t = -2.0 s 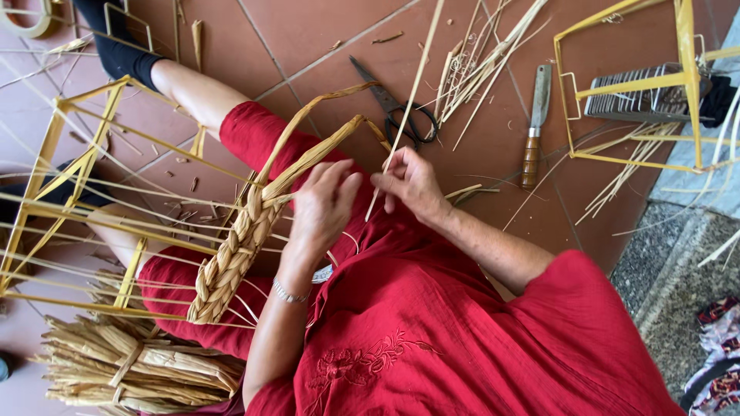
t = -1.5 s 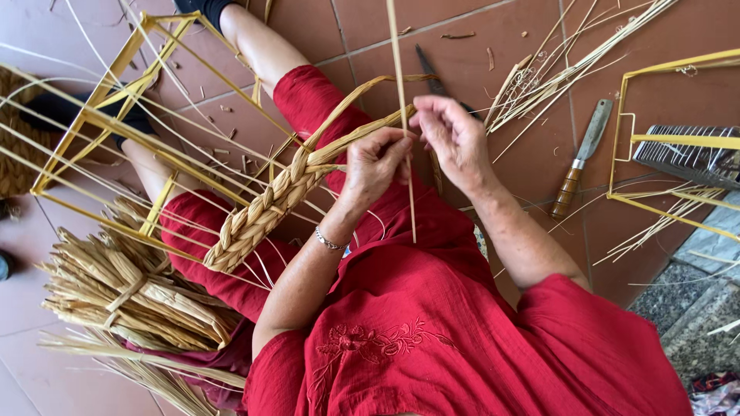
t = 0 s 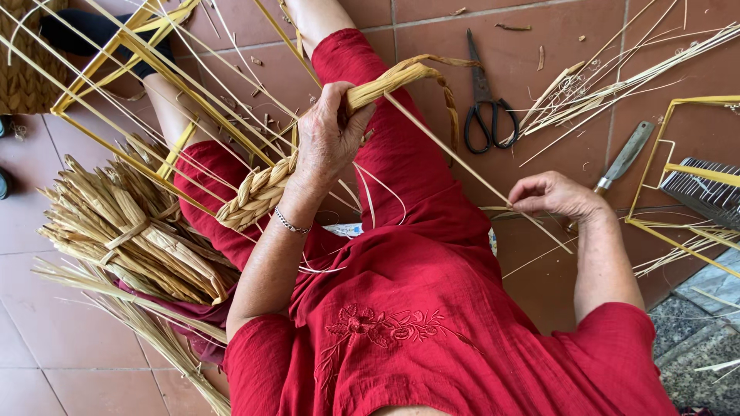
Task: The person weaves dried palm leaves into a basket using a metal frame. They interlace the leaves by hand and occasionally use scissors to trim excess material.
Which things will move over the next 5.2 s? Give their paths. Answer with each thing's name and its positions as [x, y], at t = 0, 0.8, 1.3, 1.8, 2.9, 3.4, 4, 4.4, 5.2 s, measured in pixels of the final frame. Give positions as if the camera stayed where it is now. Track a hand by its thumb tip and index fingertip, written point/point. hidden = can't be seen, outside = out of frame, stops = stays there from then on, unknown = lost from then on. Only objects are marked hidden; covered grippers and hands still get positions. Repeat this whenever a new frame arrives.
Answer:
yellow metal basket frame with partial weaving: [191, 104] [192, 103] [193, 105] [199, 99] [207, 106] [211, 102] [209, 102] [214, 100] [230, 98]
thin pale reed stick: [474, 173] [462, 170] [453, 149] hidden hidden hidden hidden hidden hidden
left hand: [371, 104]/[351, 90] [365, 121]/[347, 105] [369, 129]/[348, 107] [348, 77]/[342, 71] [310, 153]/[325, 152] [341, 159]/[346, 136] [323, 104]/[284, 67] [328, 148]/[319, 129] [288, 157]/[268, 135]
right hand: [513, 206]/[509, 202] [508, 210]/[502, 205] [493, 197]/[487, 192] [371, 134]/[365, 122] [351, 95]/[348, 94] [340, 77]/[332, 88] [339, 82]/[328, 87] [341, 80]/[344, 69] [368, 67]/[363, 73]

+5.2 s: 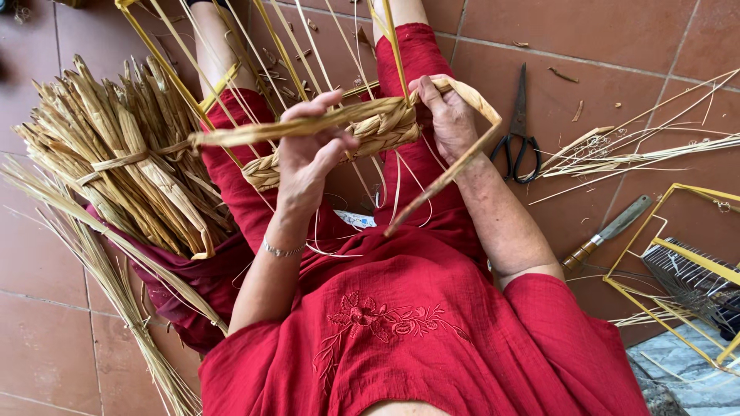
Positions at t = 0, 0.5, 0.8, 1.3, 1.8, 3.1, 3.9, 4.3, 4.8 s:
yellow metal basket frame with partial weaving: [283, 64] [278, 63] [280, 62] [289, 46] [269, 50] [289, 50] [291, 53] [296, 65] [308, 70]
left hand: [333, 141]/[323, 114] [355, 133]/[361, 128] [383, 199]/[396, 172] [388, 91]/[375, 63] [395, 136]/[397, 117] [376, 177]/[380, 149] [341, 60]/[337, 57] [331, 131]/[348, 118] [322, 142]/[320, 133]
right hand: [423, 78]/[415, 82] [438, 77]/[427, 86] [404, 102]/[405, 92] [398, 87]/[394, 77] [377, 82]/[376, 75] [378, 84]/[367, 80] [378, 88]/[375, 78] [365, 89]/[364, 89] [361, 88]/[370, 93]

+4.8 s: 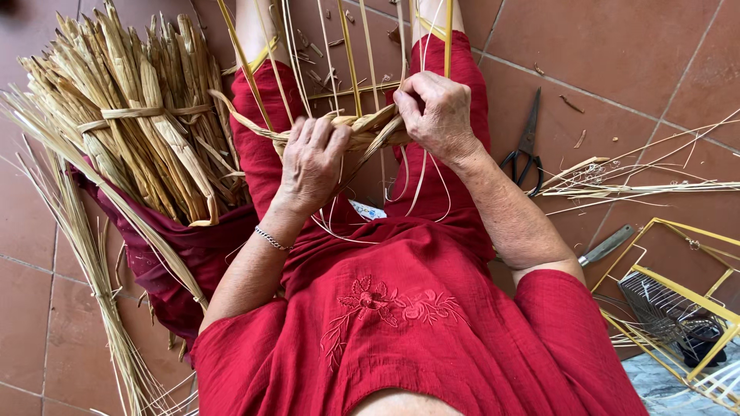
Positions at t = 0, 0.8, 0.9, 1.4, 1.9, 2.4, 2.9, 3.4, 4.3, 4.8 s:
yellow metal basket frame with partial weaving: [347, 64] [342, 58] [343, 59] [349, 61] [331, 41] [343, 16] [338, 13] [343, 2] [341, 39] [341, 39]
long dried palm leaf: hidden hidden hidden hidden hidden [144, 140] [179, 219] [141, 148] [368, 78] [384, 125]
left hand: [345, 136]/[345, 127] [357, 102]/[354, 70] [370, 84]/[370, 67] [365, 123]/[368, 106] [327, 124]/[320, 118] [136, 104]/[139, 110] [150, 203]/[146, 200] [136, 117]/[120, 120] [378, 75]/[382, 61] [412, 82]/[416, 69]
right hand: [396, 89]/[404, 96] [394, 101]/[386, 90] [396, 98]/[390, 85] [384, 97]/[383, 97] [381, 83]/[382, 76] [387, 76]/[391, 69] [386, 75]/[391, 66] [399, 64]/[404, 45] [439, 33]/[429, 22] [431, 56]/[429, 44]

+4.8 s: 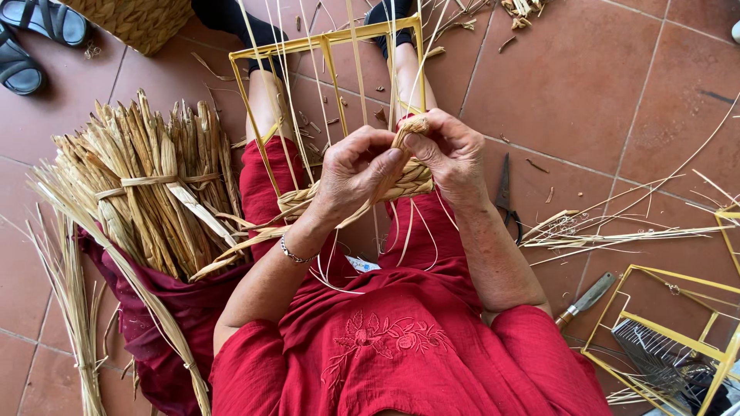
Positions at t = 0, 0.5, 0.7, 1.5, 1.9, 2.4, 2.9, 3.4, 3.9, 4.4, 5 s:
black scissors: [504, 201] [504, 201] [504, 201] [502, 210] [510, 201] [459, 180] [458, 189] [473, 194] [476, 190] [499, 205] [482, 198]
long dried palm leaf: [376, 191] [389, 196] [389, 202] [413, 192] [416, 190] [419, 190] [422, 196] [428, 207] [432, 213] [394, 191] [415, 184]
left hand: [397, 156]/[401, 146] [404, 159]/[405, 145] [411, 151]/[416, 142] [437, 150]/[430, 138] [430, 148]/[431, 144] [418, 135]/[421, 129] [418, 139]/[421, 138] [433, 150]/[435, 151] [437, 157]/[439, 161] [406, 142]/[422, 142] [440, 159]/[443, 175]
right hand: [412, 137]/[409, 128] [416, 127]/[414, 128] [452, 129]/[435, 126] [485, 234]/[514, 210] [486, 198]/[507, 191] [441, 215]/[462, 172] [431, 227]/[457, 179] [442, 227]/[464, 179] [449, 215]/[474, 181] [483, 216]/[507, 197] [465, 132]/[437, 133]

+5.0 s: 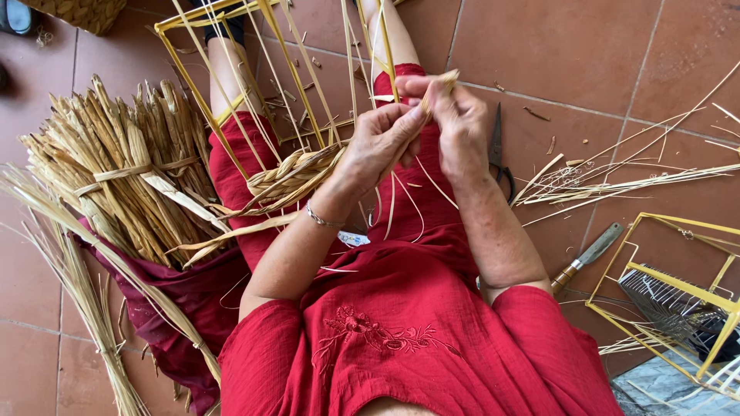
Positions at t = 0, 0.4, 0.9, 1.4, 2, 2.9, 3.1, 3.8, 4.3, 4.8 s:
long dried palm leaf: [393, 144] [401, 142] [355, 145] [297, 131] [305, 155] [313, 168] [320, 170] [336, 175] [342, 163] [300, 169]
left hand: [418, 114]/[425, 131] [408, 140]/[415, 158] [351, 154]/[345, 139] [301, 143]/[301, 122] [306, 161]/[299, 140] [314, 174]/[304, 157] [318, 176]/[312, 170] [349, 184]/[339, 158] [345, 158]/[337, 147] [297, 177]/[289, 158]
right hand: [441, 79]/[413, 83] [490, 37]/[463, 52] [432, 71]/[452, 30] [372, 157]/[361, 146] [366, 169]/[360, 162] [360, 165]/[361, 166] [362, 164]/[362, 166] [349, 174]/[352, 162] [356, 160]/[353, 157] [401, 132]/[383, 111]

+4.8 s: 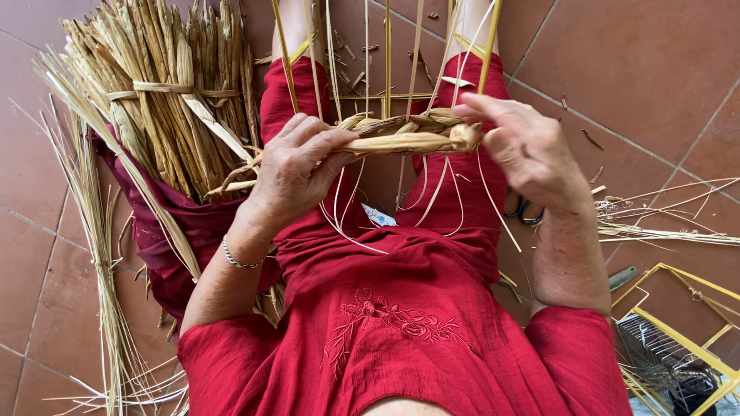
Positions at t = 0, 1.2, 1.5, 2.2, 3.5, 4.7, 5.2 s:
long dried palm leaf: [358, 146] [384, 172] [379, 149] [378, 156] [394, 204] [424, 173] [332, 152]
left hand: [352, 152]/[351, 131] [380, 182]/[381, 179] [370, 153]/[366, 131] [385, 172]/[379, 157] [398, 200]/[391, 194] [369, 217]/[368, 206] [223, 170]/[211, 179]
right hand: [476, 136]/[464, 109] [441, 148]/[432, 135] [421, 167]/[417, 146] [422, 158]/[421, 150] [407, 203]/[405, 198] [563, 70]/[554, 94] [500, 94]/[498, 117]

